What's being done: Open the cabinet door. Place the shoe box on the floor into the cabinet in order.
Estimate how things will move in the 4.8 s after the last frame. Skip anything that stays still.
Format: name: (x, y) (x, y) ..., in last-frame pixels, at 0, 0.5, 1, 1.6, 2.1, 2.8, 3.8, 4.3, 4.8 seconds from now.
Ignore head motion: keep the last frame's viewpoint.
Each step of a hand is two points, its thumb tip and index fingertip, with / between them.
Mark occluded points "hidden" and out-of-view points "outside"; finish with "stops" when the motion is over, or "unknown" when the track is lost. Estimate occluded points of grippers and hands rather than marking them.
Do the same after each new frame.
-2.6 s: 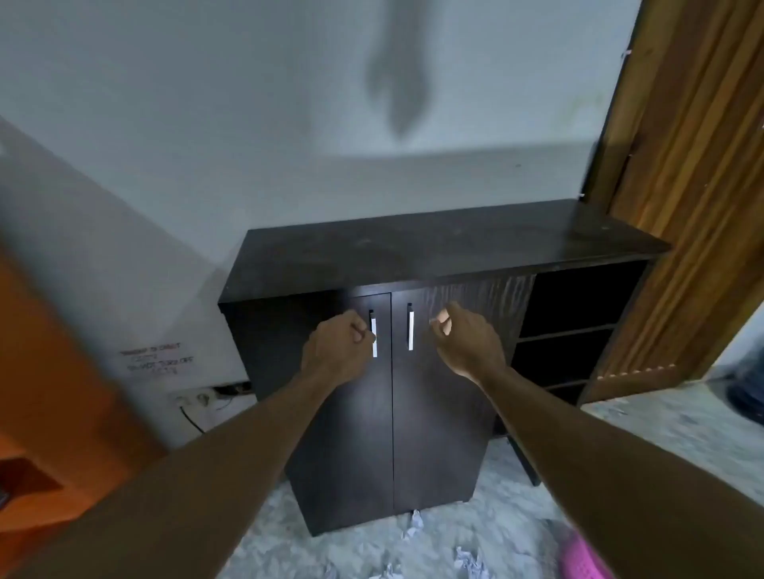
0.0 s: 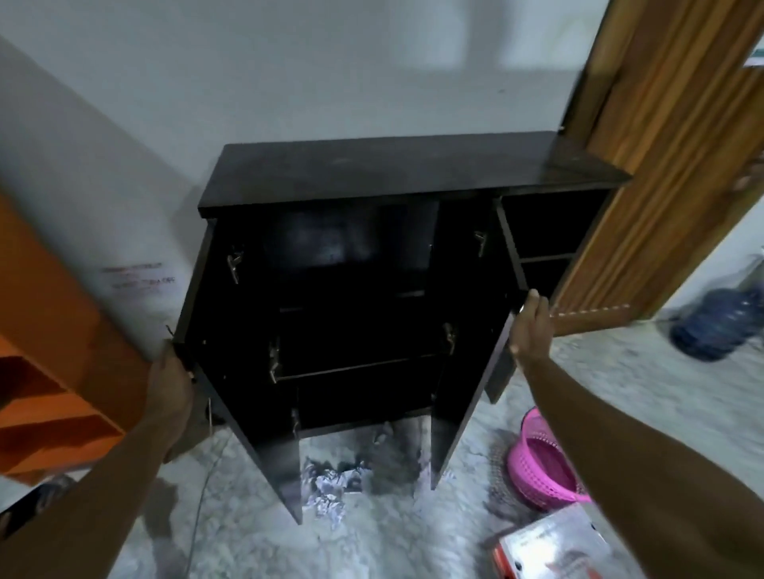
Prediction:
black Foamies shoe box: hidden hidden hidden outside outside outside (433, 566) (385, 452) (340, 420)

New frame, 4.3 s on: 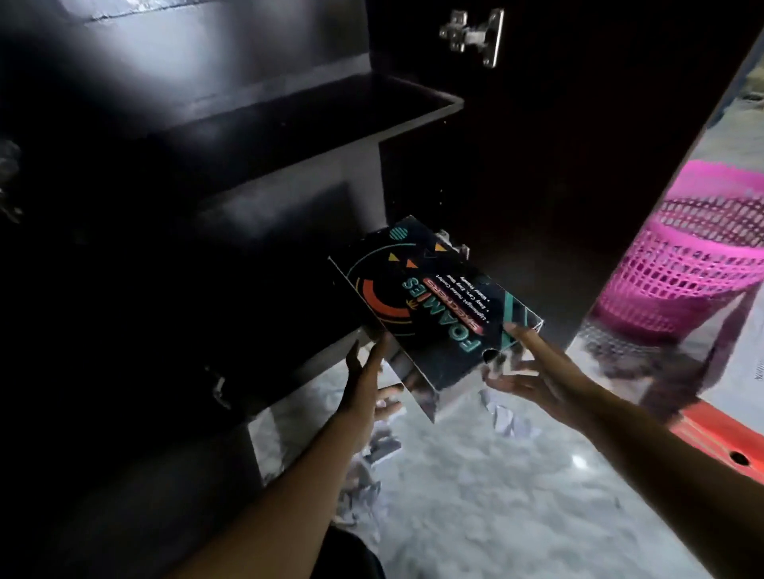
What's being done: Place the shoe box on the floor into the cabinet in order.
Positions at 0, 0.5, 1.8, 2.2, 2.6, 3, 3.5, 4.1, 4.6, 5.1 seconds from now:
black Foamies shoe box: (432, 310) (303, 316) (279, 320) (306, 316) (288, 311) (277, 315) (311, 327) stops
tan cardboard shoe box: outside outside outside outside outside outside outside outside outside (739, 501)
left hand: (387, 339)/(370, 339) (297, 336)/(296, 354) (295, 355)/(282, 373) (253, 357)/(261, 370) (236, 353)/(249, 371) (229, 368)/(236, 385) (391, 345)/(389, 347) outside outside (602, 415)/(592, 427)
right hand: (503, 329)/(497, 332) (340, 322)/(346, 324) (292, 353)/(311, 371) (349, 297)/(390, 300) (334, 296)/(356, 299) (325, 298)/(349, 301) (436, 323)/(442, 318) outside outside outside

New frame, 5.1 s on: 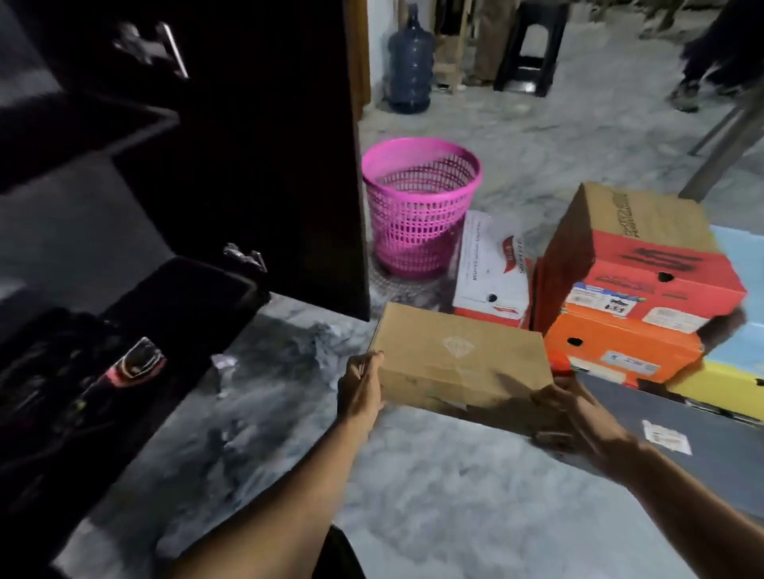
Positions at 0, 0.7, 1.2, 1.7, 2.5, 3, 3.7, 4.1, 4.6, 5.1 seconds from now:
tan cardboard shoe box: (463, 364) (86, 332) outside (39, 387) stops
dark grey Onitsuka Tiger shoe box: (680, 442) (680, 442) (680, 442) (680, 442) (680, 442) (661, 430) (485, 375) (288, 315) (11, 303) outside
left hand: (381, 349)/(380, 362) outside outside outside/(26, 438) (506, 365)/(502, 367) (585, 431)/(570, 417) (403, 364)/(396, 361) (182, 334)/(184, 339) outside outside
right hand: (535, 393)/(540, 392) (174, 290)/(170, 285) (65, 329)/(82, 337) (154, 328)/(156, 328) (581, 368)/(573, 371) (710, 467)/(755, 484) (541, 406)/(538, 421) (369, 327)/(377, 317) (100, 258)/(118, 249) (15, 284)/(35, 275)

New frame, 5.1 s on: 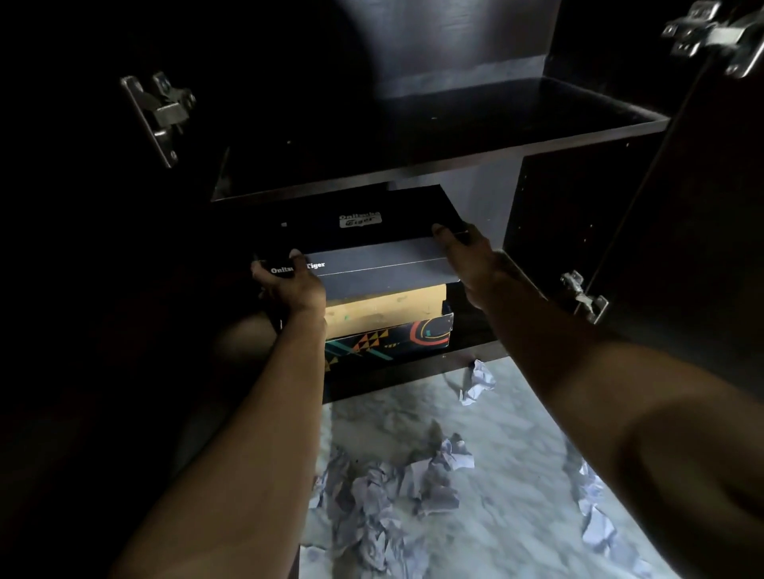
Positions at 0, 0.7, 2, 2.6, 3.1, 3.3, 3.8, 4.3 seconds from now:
white and red Skechers Arch Fit shoe box: hidden hidden outside outside outside (643, 561) (545, 350) (501, 291)
left hand: (292, 250)/(256, 260) (395, 294)/(378, 286) outside outside outside (617, 484)/(622, 492) (533, 339)/(494, 306) (491, 330)/(508, 309)
right hand: (434, 229)/(443, 227) (494, 268)/(504, 268) outside outside outside (761, 576)/(729, 533) (600, 396)/(592, 394) (531, 301)/(535, 311)

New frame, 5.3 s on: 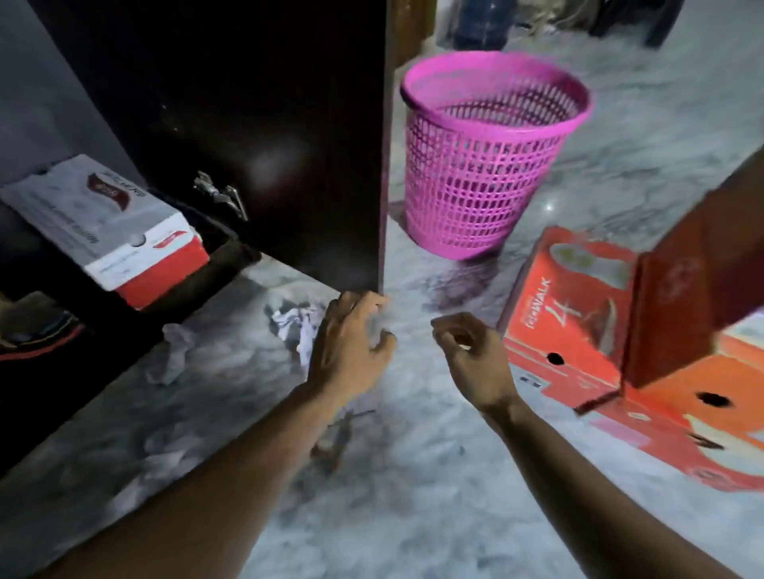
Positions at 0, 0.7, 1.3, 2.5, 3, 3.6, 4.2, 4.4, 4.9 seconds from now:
red GoWalk 4 shoe box: (571, 313) (561, 322) (514, 384) (214, 237) (128, 186) (116, 174) (123, 193) stops
tan and red Skechers Performance shoe box: (716, 257) (716, 257) (716, 257) (716, 257) (716, 257) (716, 257) (716, 257) (716, 257) outside
left hand: (383, 335)/(387, 307) (520, 337)/(496, 332) (490, 389)/(462, 355) (61, 187)/(52, 171) (82, 241)/(68, 190) (102, 235)/(53, 176) (414, 263)/(414, 209) (622, 276)/(616, 231) outside
right hand: (438, 335)/(430, 334) (571, 334)/(619, 344) (586, 383)/(577, 400) (248, 270)/(236, 260) (141, 177)/(145, 183) (172, 205)/(180, 205) (470, 244)/(460, 238) outside/(739, 220) outside

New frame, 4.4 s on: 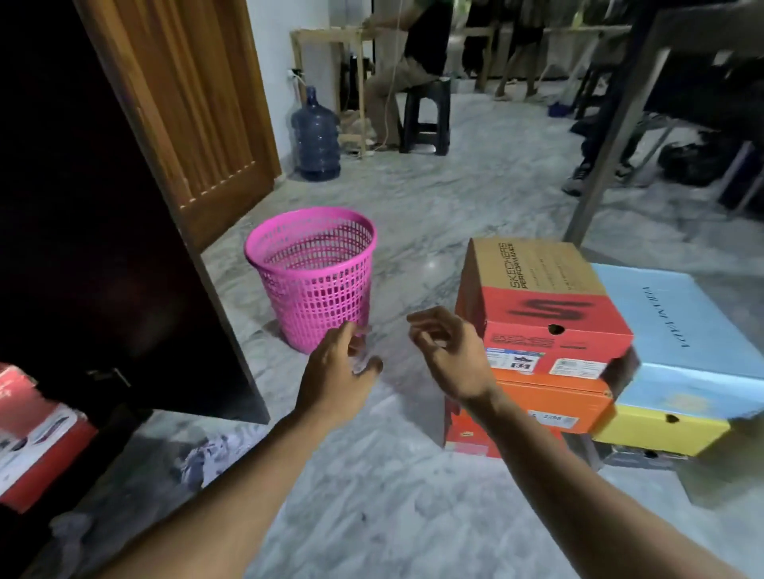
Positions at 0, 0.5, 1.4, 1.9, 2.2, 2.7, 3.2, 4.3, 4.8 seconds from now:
tan and red Skechers Performance shoe box: (540, 304) (542, 299) (401, 455) (63, 377) outside outside outside hidden hidden
orange Dr Osha shoe box: (549, 404) (549, 404) (549, 404) (549, 404) (549, 404) (549, 404) (549, 404) (549, 404) (534, 336)
left hand: (378, 364)/(369, 339) (512, 311)/(483, 322) (248, 382)/(275, 396) outside unknown
right hand: (416, 332)/(409, 325) (604, 314)/(634, 321) (507, 435)/(470, 404) (152, 312)/(102, 319) outside outside outside (392, 350)/(391, 339) (562, 362)/(594, 366)

